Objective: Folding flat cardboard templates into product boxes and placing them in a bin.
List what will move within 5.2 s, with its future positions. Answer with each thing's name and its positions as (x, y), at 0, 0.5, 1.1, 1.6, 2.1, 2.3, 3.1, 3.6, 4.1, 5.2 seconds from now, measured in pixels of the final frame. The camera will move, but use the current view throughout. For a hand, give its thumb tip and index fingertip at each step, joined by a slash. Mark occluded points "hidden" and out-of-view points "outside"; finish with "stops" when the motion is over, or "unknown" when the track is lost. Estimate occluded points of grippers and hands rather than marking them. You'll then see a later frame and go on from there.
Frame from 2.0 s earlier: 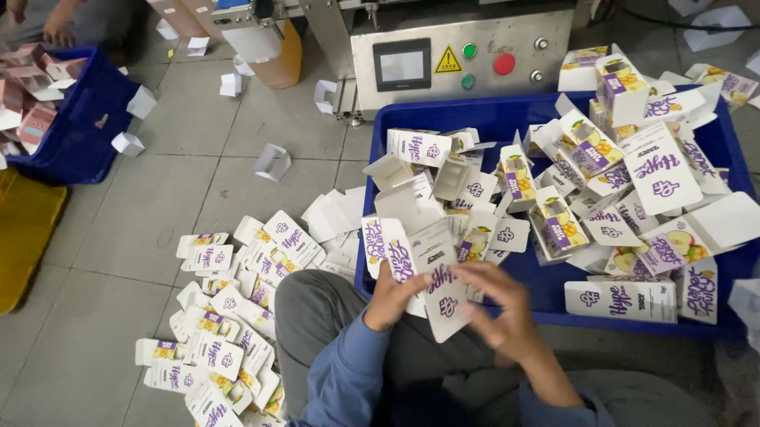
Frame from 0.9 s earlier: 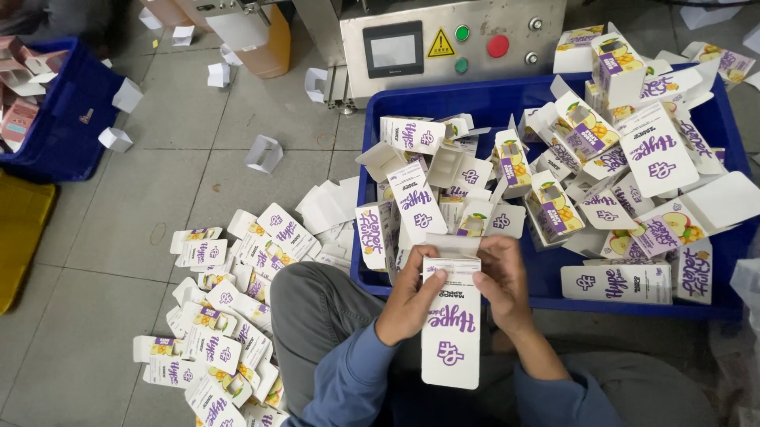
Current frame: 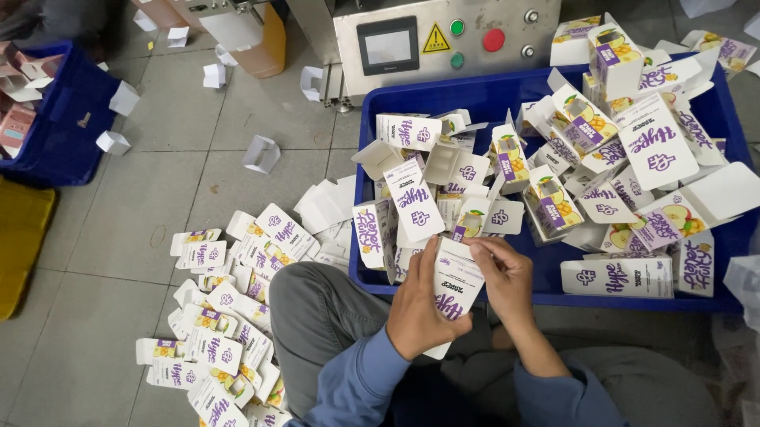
white and purple Hype carton: (451, 291) (450, 290) (447, 295) (451, 328) (472, 116) stops
white and purple Hype carton: (240, 305) (240, 305) (240, 305) (240, 305) (240, 305) (240, 305) (228, 296) (226, 286) (224, 227) (441, 268)
left hand: (462, 312)/(432, 235) (462, 313)/(422, 234) (458, 319)/(426, 234) (446, 321)/(415, 234) (361, 251)/(353, 221) (275, 241)/(263, 224) (258, 292)/(240, 295) (242, 270)/(226, 269) (212, 241)/(218, 245) (458, 259)/(442, 250)
right hand: (474, 250)/(467, 243) (470, 253)/(464, 244) (458, 274)/(448, 256) (478, 289)/(462, 249) (527, 231)/(489, 220) (477, 251)/(458, 241) (452, 269)/(444, 249) (452, 271)/(446, 250) (460, 255)/(460, 235) (494, 238)/(479, 242)

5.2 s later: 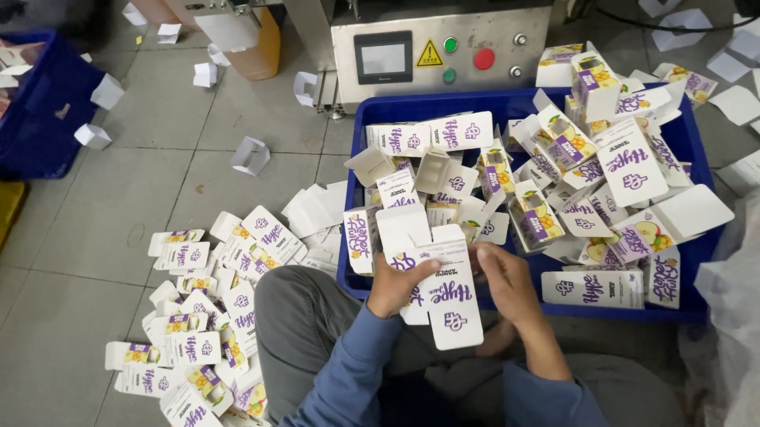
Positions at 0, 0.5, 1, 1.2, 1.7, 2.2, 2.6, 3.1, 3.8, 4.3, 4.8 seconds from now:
white and purple Hype carton: (430, 275) (453, 271) (454, 308) (457, 307) (460, 286) (460, 288) (456, 289) (459, 298) (485, 156) stops
left hand: (445, 268)/(429, 259) (438, 265)/(420, 222) (438, 278)/(446, 258) (442, 271)/(431, 235) (470, 310)/(423, 224) (466, 314)/(423, 232) (461, 314)/(419, 230) (460, 326)/(423, 236) (369, 249)/(357, 212) (263, 264)/(241, 249) (248, 282)/(238, 268)
right hand: (480, 248)/(464, 252) (462, 265)/(471, 228) (477, 262)/(481, 271) (476, 257)/(496, 245) (481, 247)/(479, 241) (480, 256)/(479, 245) (471, 271)/(469, 256) (458, 286)/(450, 259) (505, 235)/(462, 240) (436, 298)/(432, 274) (432, 299)/(434, 272)

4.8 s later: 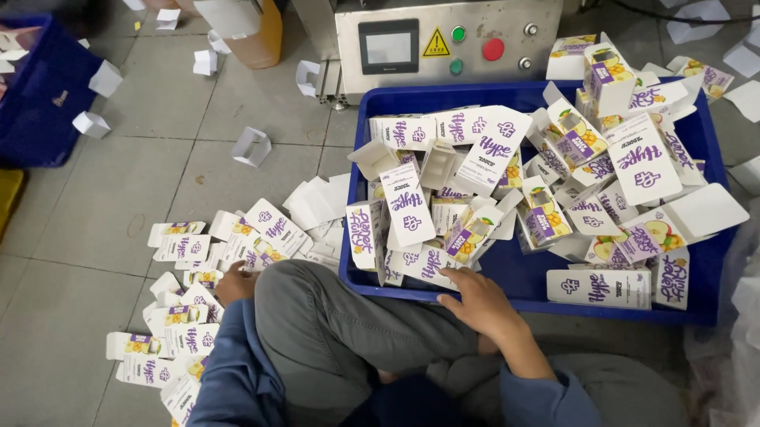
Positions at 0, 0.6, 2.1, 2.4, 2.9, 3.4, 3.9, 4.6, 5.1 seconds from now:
white and purple Hype carton: (237, 291) (220, 208) (423, 257) (436, 257) (452, 258) (480, 235) (444, 279) (450, 286) (453, 284)
left hand: (255, 274)/(244, 260) (218, 215)/(207, 227) (443, 273)/(424, 269) (446, 261)/(438, 267) (439, 277)/(415, 231) (451, 280)/(402, 222) (427, 273)/(407, 223) (483, 326)/(429, 229) (464, 314)/(429, 230)
right hand: (440, 295)/(443, 268) (443, 288)/(441, 255) (452, 298)/(461, 237) (454, 275)/(463, 244) (480, 285)/(450, 246) (454, 268)/(506, 228) (469, 268)/(481, 223) (471, 270)/(495, 250) (485, 257)/(481, 241)

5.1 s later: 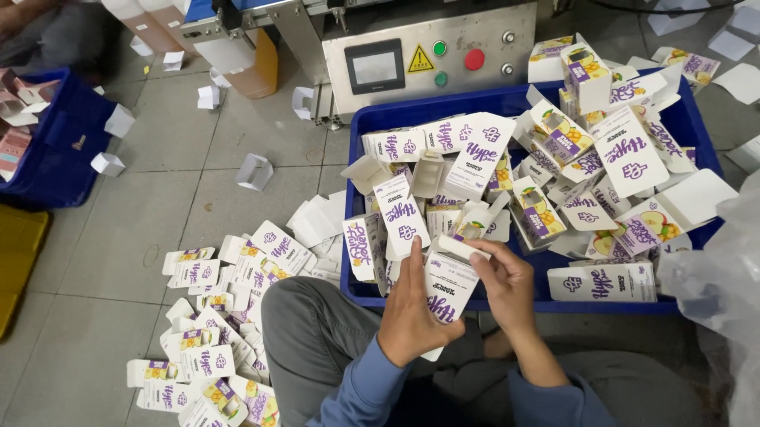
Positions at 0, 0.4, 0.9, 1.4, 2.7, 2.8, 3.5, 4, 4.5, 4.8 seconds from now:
white and purple Hype carton: (448, 291) (448, 290) (444, 302) (440, 303) (525, 151) stops
white and purple Hype carton: hidden hidden hidden hidden hidden hidden (223, 252) (412, 287) (432, 267) (437, 276)
left hand: (455, 318)/(414, 238) (453, 318)/(414, 238) (450, 330)/(416, 243) (447, 330)/(417, 243) (262, 297)/(250, 298) (265, 295)/(256, 292) (221, 242)/(210, 245) (392, 262)/(378, 267) (431, 266)/(420, 260) (425, 265)/(388, 222)
right hand: (473, 261)/(468, 245) (479, 268)/(462, 255) (456, 285)/(451, 260) (452, 282)/(438, 263) (442, 303)/(438, 275) (441, 303)/(439, 275) (449, 305)/(443, 272) (420, 298)/(436, 251) (423, 284)/(448, 279) (451, 271)/(458, 225)

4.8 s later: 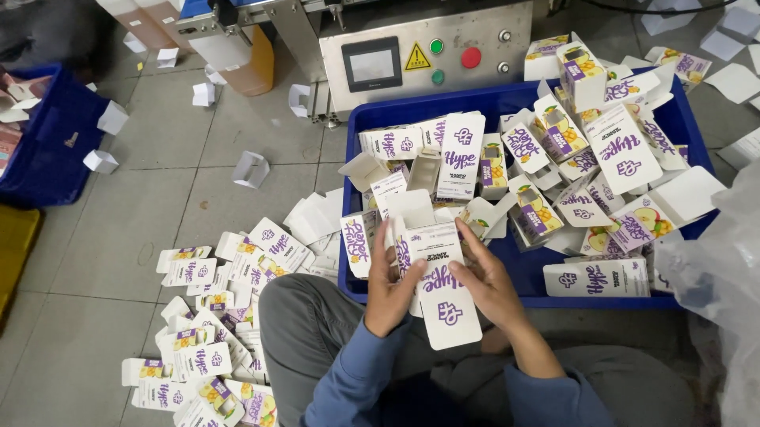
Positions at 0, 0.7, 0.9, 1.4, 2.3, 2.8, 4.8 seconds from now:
white and purple Hype carton: (436, 270) (442, 320) (439, 293) (442, 290) (442, 293) (447, 298) (476, 230)
left hand: (423, 260)/(386, 218) (428, 280)/(432, 262) (462, 316)/(403, 232) (450, 314)/(409, 235) (453, 313)/(402, 242) (453, 325)/(409, 241) (471, 425)/outside
right hand: (449, 265)/(456, 220) (450, 274)/(466, 270) (455, 270)/(472, 265) (465, 258)/(460, 242) (460, 265)/(457, 250) (448, 284)/(443, 247) (460, 260)/(453, 240)

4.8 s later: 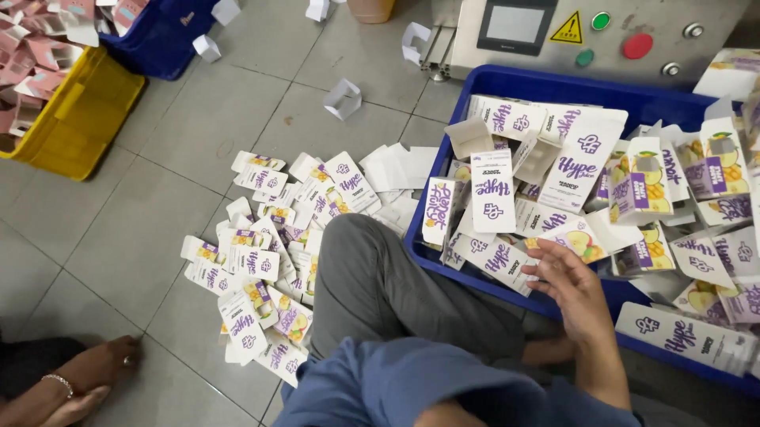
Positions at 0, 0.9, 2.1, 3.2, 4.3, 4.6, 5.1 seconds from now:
white and purple Hype carton: (349, 184) (349, 184) (559, 255) (520, 288) (520, 316) (517, 312) (525, 303)
left hand: outside (359, 207)/(320, 188) (532, 291)/(518, 226) (501, 250)/(496, 218) (530, 293)/(521, 277) (532, 297)/(503, 230) (534, 330)/(504, 236)
right hand: (544, 265)/(542, 241) (538, 268)/(536, 245) (510, 288)/(539, 267) (565, 289)/(616, 226) (546, 295)/(549, 293) (544, 282)/(557, 267) (567, 275)/(565, 253)

